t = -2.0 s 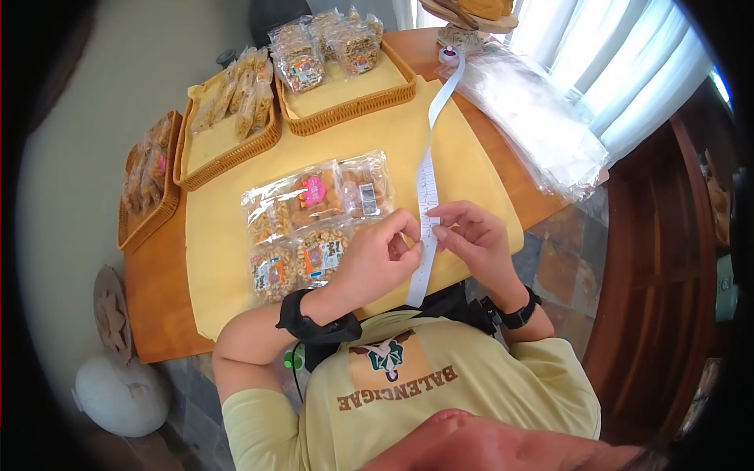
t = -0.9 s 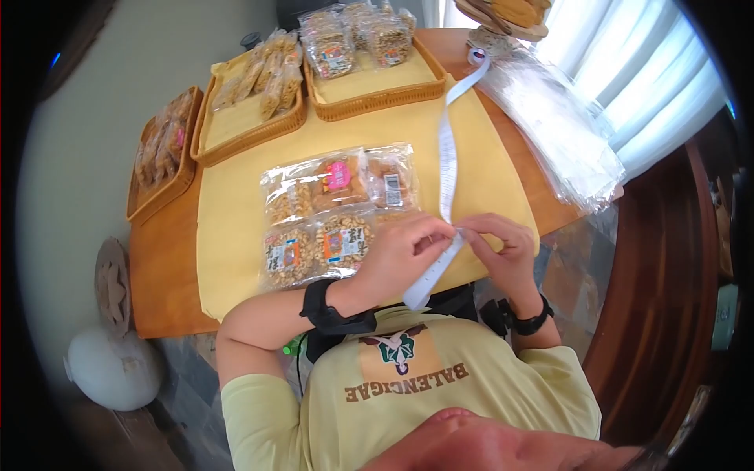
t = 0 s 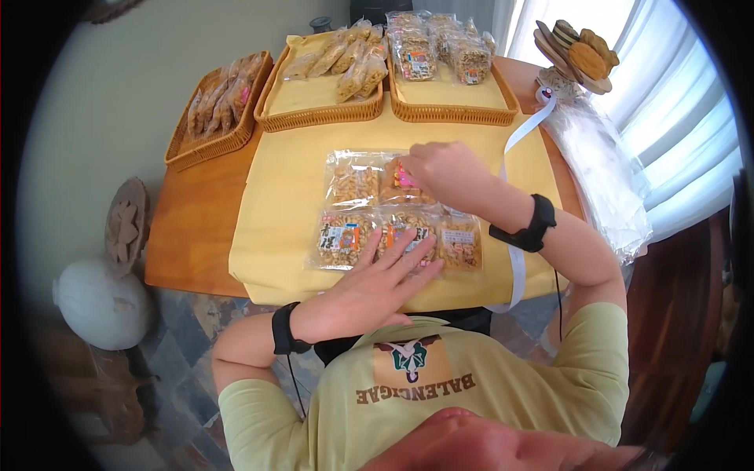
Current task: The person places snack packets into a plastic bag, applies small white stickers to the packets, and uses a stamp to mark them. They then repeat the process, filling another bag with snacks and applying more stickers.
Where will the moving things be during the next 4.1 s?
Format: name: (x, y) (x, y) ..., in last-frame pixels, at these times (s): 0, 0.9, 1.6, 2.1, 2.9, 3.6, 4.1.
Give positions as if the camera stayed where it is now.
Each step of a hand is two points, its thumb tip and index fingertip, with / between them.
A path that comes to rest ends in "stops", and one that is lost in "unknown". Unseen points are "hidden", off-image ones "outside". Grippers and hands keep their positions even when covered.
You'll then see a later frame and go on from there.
small red stamp: (545, 93) (545, 93) (545, 93) (549, 93) (556, 92) (386, 190) (391, 196)
gray stamp cap: hidden hidden hidden hidden (545, 91) (361, 200) (362, 201)
left hand: (405, 321)/(440, 261) (361, 306)/(399, 267) (386, 282)/(420, 243) (383, 268)/(419, 232) (384, 251)/(411, 218) (375, 211)/(366, 188) (375, 212)/(365, 190)
right hand: (411, 175)/(419, 171) (499, 210)/(494, 202) (557, 95)/(555, 93) (544, 94)/(544, 89) (561, 90)/(557, 92) (391, 186)/(387, 186) (385, 204)/(385, 189)

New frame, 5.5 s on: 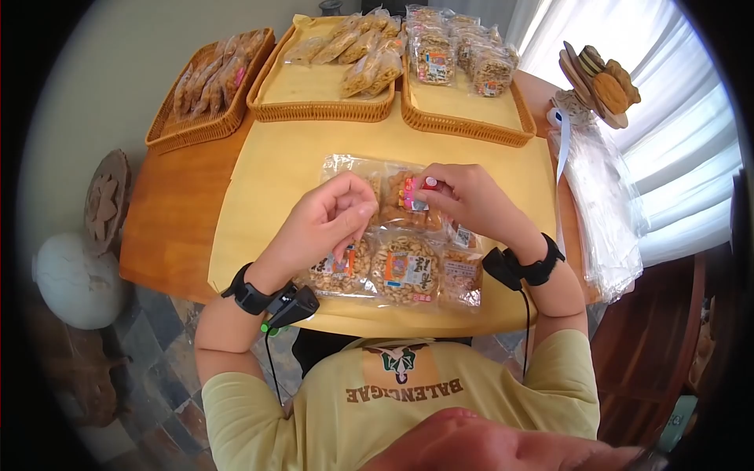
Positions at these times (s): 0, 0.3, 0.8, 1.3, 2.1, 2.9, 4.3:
small red stamp: (429, 184) (425, 189) (416, 199) (415, 205) (434, 183) (413, 200) (396, 219)
left hand: (371, 206)/(373, 207) (372, 210)/(374, 211) (373, 214)/(370, 220) (373, 213)/(370, 218) (372, 210)/(372, 217) (370, 207)/(370, 216) (388, 250)/(386, 192)
right hand: (422, 196)/(423, 186) (417, 201)/(422, 196) (418, 187)/(409, 198) (413, 195)/(410, 214) (443, 160)/(427, 185) (412, 196)/(410, 213) (411, 208)/(388, 214)

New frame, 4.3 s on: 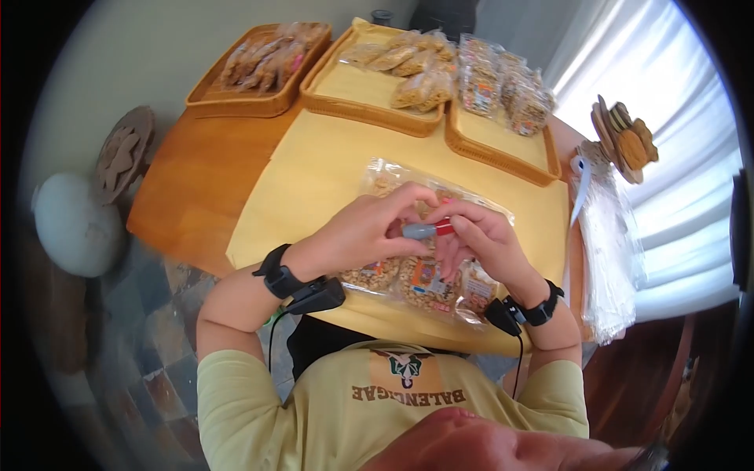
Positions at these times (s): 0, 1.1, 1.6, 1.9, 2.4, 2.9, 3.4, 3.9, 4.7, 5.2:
clear bag filled with snack packets: (422, 261) (422, 261) (422, 261) (422, 261) (422, 261) (422, 261) (419, 238) (382, 238) (204, 170) (191, 167)
small red stamp: (441, 227) (445, 240) (595, 174) (583, 166) (571, 158) stops
gray stamp cap: (413, 232) (412, 244) (579, 173) (571, 172) (561, 167) stops
left hand: (426, 254)/(433, 202) (426, 266)/(441, 199) (411, 231)/(424, 177) (408, 218)/(419, 183) (402, 209)/(414, 185) (359, 173)/(351, 165) (380, 195)/(359, 206) (331, 206)/(319, 214) (155, 157)/(150, 148) (255, 254)/(249, 214)
right hand: (455, 220)/(432, 222) (434, 250)/(442, 240) (582, 173)/(586, 178) (575, 172)/(578, 173) (563, 161)/(571, 160) (524, 244)/(523, 252) (495, 247)/(486, 262) (456, 241)/(451, 253) (350, 221)/(342, 209) (439, 334)/(419, 292)

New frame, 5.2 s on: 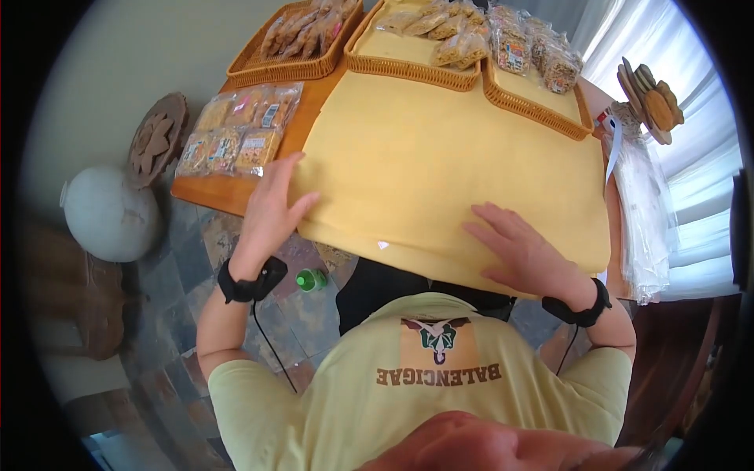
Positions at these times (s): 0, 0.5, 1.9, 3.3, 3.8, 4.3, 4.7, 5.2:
yellow cloth mat: (442, 177) (457, 181) (457, 164) (449, 189) (458, 190) stops
left hand: (310, 195)/(304, 157) (317, 175)/(311, 137) (358, 198)/(361, 195) (377, 225)/(379, 245) (359, 269)/(347, 299) (472, 116)/(478, 130) (459, 136)/(462, 145) (459, 144)/(460, 152)
right hand: (491, 272)/(472, 224) (570, 265)/(554, 226) (607, 253)/(600, 235) (574, 281)/(567, 267) (579, 303)/(583, 283) (559, 249)/(563, 207) (651, 247)/(655, 232) (654, 256)/(654, 253)

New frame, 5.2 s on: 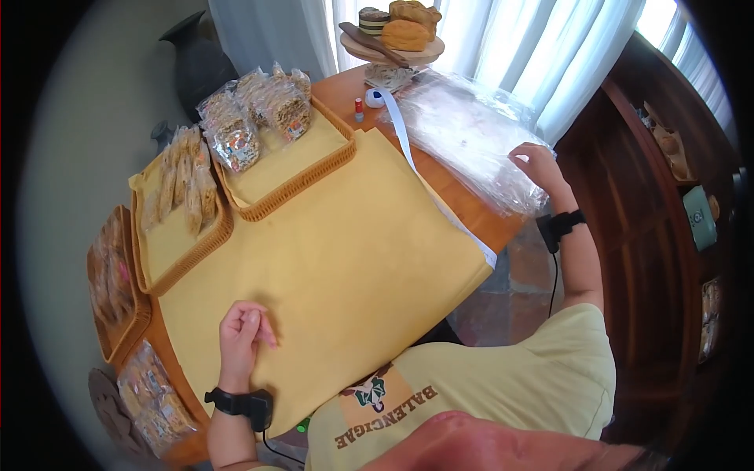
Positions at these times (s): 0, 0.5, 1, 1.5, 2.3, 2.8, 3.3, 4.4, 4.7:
empty clear plastic bag: (471, 135) (512, 88) (373, 105) (390, 153) (448, 151) (407, 171) (284, 182) (327, 283) (327, 275)
small white sticker: hidden hidden (357, 153) (384, 188) (472, 198) (429, 254) (404, 288) (341, 288) (341, 288)
left hand: (253, 310)/(261, 311) (260, 311)/(269, 313) (238, 313)/(213, 277) (232, 317)/(214, 274) (243, 330)/(233, 271) (224, 333)/(229, 270) (233, 339)/(235, 274) (256, 338)/(235, 293) (317, 364)/(309, 308)
right hand: (514, 159)/(512, 156) (608, 81)/(608, 76) (500, 3)/(478, 11) (468, 5)/(427, 2) unknown

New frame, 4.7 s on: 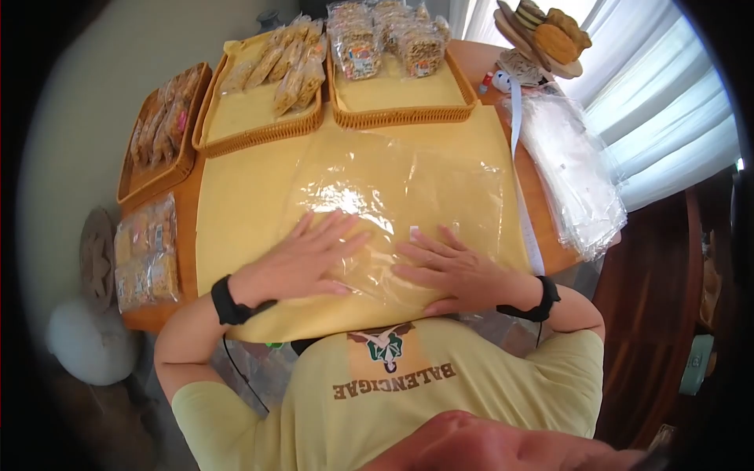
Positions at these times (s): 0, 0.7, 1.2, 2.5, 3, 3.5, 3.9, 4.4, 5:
yellow cloth mat: (359, 218) (359, 218) (359, 218) (359, 218) (359, 218) (330, 224) (305, 215) (300, 226) (308, 256)
small white sticker: (415, 233) (407, 238) hidden hidden (261, 221) (193, 348) hidden hidden hidden
left hand: (342, 291)/(365, 235) (399, 246)/(406, 232) (403, 252)/(403, 237) (402, 243)/(395, 238) (253, 226)/(250, 233) (198, 348)/(196, 350) (230, 345)/(225, 348) (251, 311)/(246, 304) (275, 426)/(271, 410)
right hand: (428, 313)/(397, 269) (425, 316)/(392, 284) (430, 303)/(415, 279) (430, 303)/(414, 279) (435, 311)/(411, 272) (333, 327)/(308, 308) (318, 294)/(307, 289) (316, 291)/(310, 283) (382, 348)/(340, 336)

